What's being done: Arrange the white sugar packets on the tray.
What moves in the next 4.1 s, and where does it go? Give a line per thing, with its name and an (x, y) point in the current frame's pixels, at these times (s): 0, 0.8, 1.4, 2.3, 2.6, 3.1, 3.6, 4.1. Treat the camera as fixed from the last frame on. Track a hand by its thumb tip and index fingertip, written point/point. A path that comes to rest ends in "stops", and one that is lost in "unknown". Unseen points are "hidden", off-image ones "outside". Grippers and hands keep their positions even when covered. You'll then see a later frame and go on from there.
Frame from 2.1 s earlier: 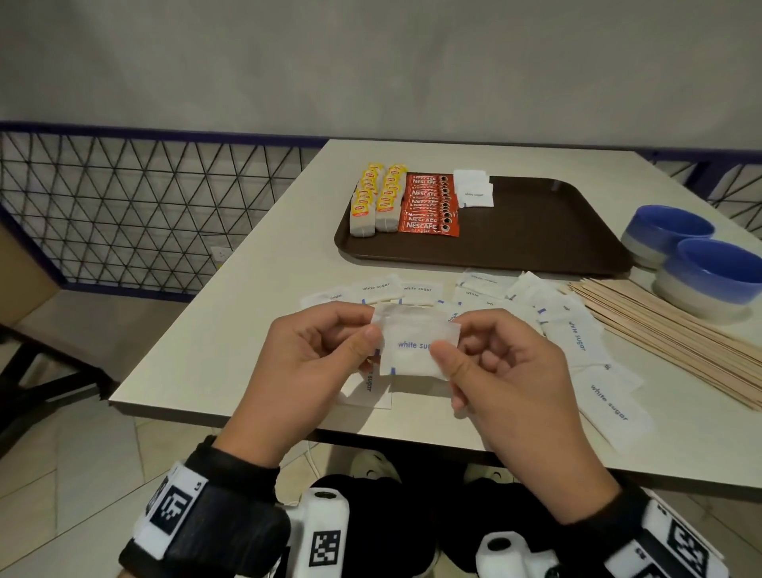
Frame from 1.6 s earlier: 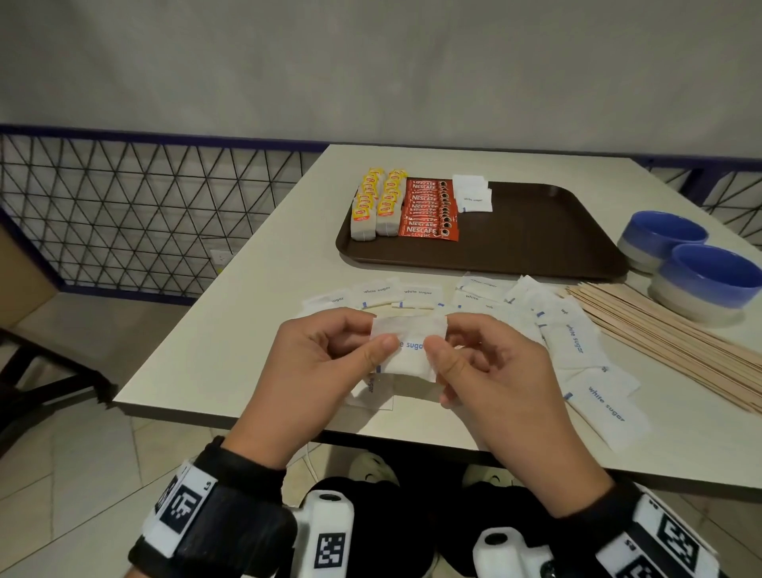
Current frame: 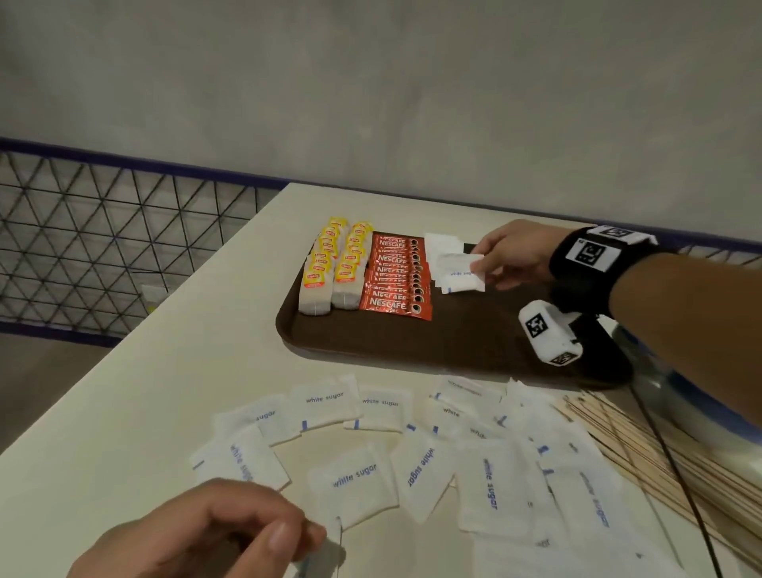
small stack of white sugar packets: (326, 403) (326, 403) (326, 403) (326, 403) (349, 416) (349, 417) (248, 480) (241, 507)

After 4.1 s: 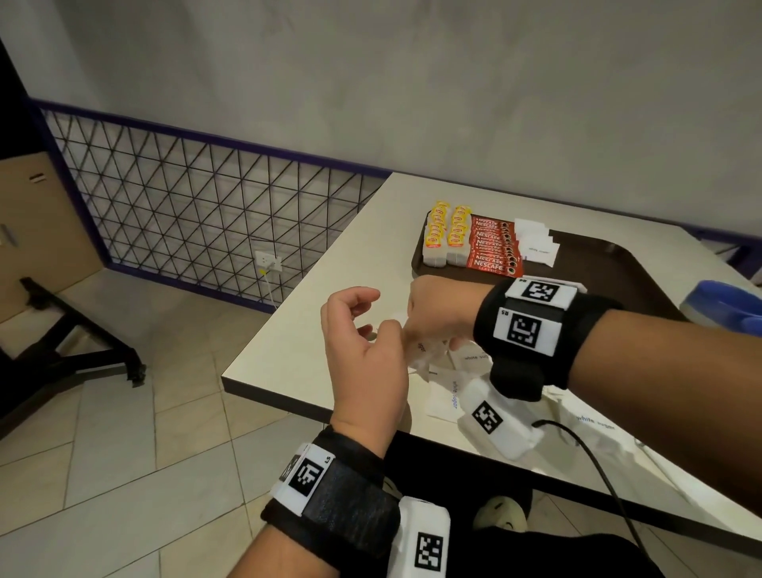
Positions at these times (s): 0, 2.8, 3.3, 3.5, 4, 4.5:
small stack of white sugar packets: (424, 348) hidden hidden (537, 260) (540, 260) (544, 259)

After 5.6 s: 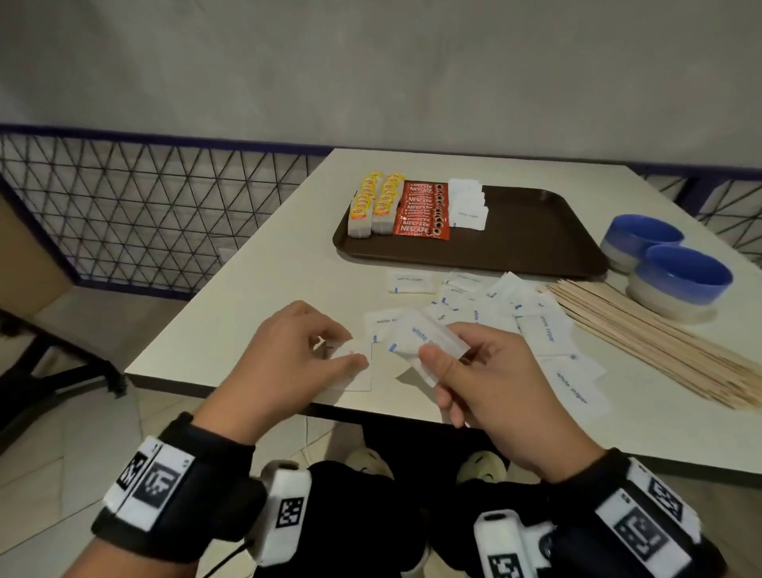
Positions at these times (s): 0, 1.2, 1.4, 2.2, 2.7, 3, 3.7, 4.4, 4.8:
small stack of white sugar packets: (425, 341) (424, 343) (419, 344) (411, 338) (409, 316) (480, 203) (465, 218) (457, 217) (457, 217)
left hand: (365, 358)/(354, 341) (394, 338)/(399, 322) (403, 353)/(396, 312) (402, 363)/(398, 317) (402, 351)/(380, 271) (383, 317)/(344, 267) (370, 315)/(359, 281) (379, 311)/(357, 288) (394, 325)/(370, 301)
right hand: (425, 344)/(419, 353) (414, 353)/(437, 343) (419, 350)/(437, 325) (416, 359)/(429, 320) (416, 316)/(409, 316) (489, 207)/(489, 205) (466, 227)/(483, 210) (460, 208)/(467, 181) (400, 280)/(425, 283)

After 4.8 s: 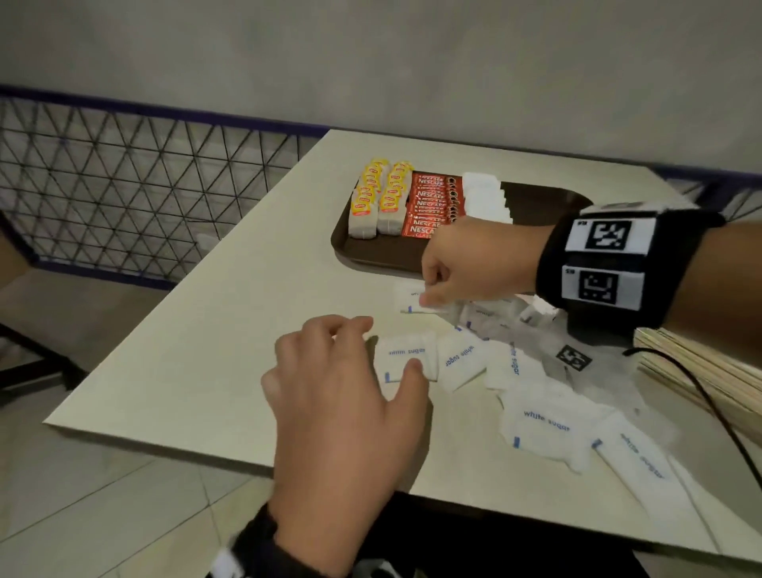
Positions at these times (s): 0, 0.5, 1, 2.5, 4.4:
small stack of white sugar packets: (406, 356) (411, 356) (377, 333) (363, 321) hidden
left hand: (416, 365)/(382, 327) (416, 368)/(400, 362) (379, 343)/(379, 330) (363, 330)/(373, 318) unknown
right hand: (415, 296)/(445, 300) (425, 326)/(442, 309) (415, 325)/(419, 309) (403, 315)/(418, 307) unknown

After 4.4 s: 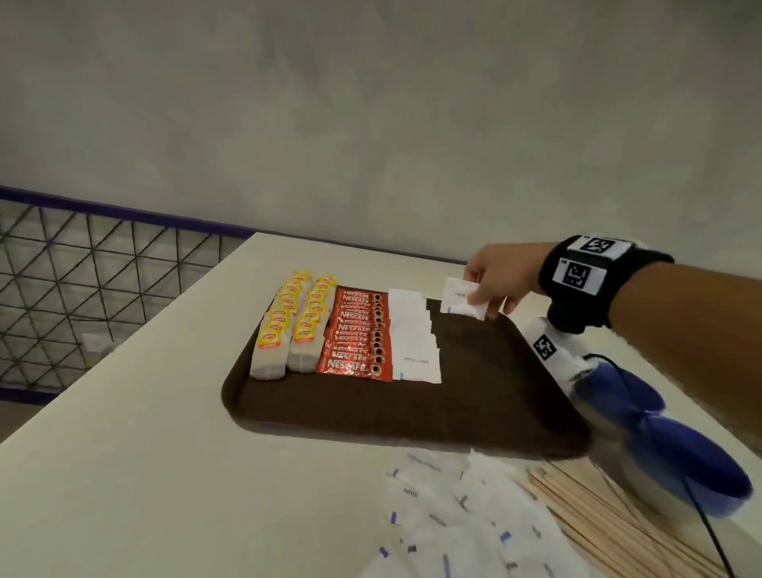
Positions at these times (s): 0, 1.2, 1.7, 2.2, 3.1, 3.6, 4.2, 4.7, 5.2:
small stack of white sugar packets: hidden hidden hidden (425, 508) outside outside outside outside outside

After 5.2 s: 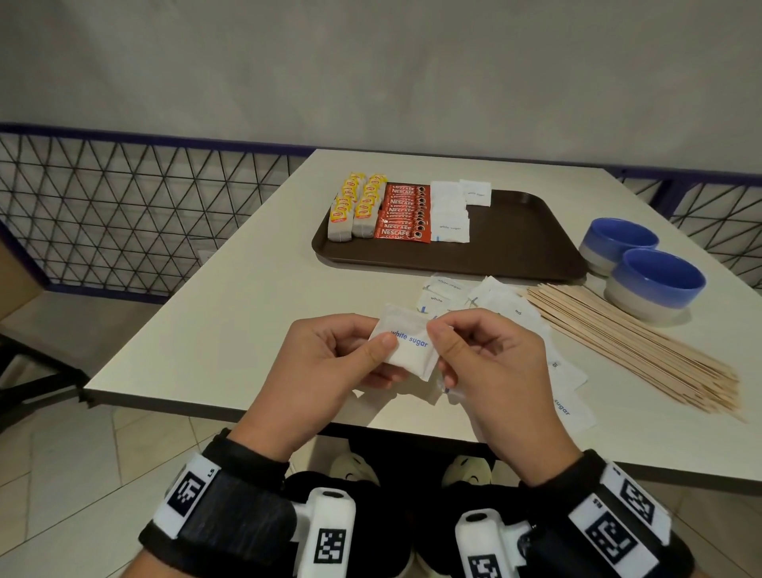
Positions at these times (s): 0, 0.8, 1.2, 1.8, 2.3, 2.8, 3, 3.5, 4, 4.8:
small stack of white sugar packets: (407, 341) (477, 188) hidden hidden hidden hidden (476, 197) stops
small stack of white sugar packets: (446, 290) (446, 290) (446, 290) (446, 290) (446, 290) (446, 290) (446, 290) (446, 290) (430, 320) (346, 323)
right hand: (435, 324)/(429, 327) (481, 180)/(482, 182) unknown

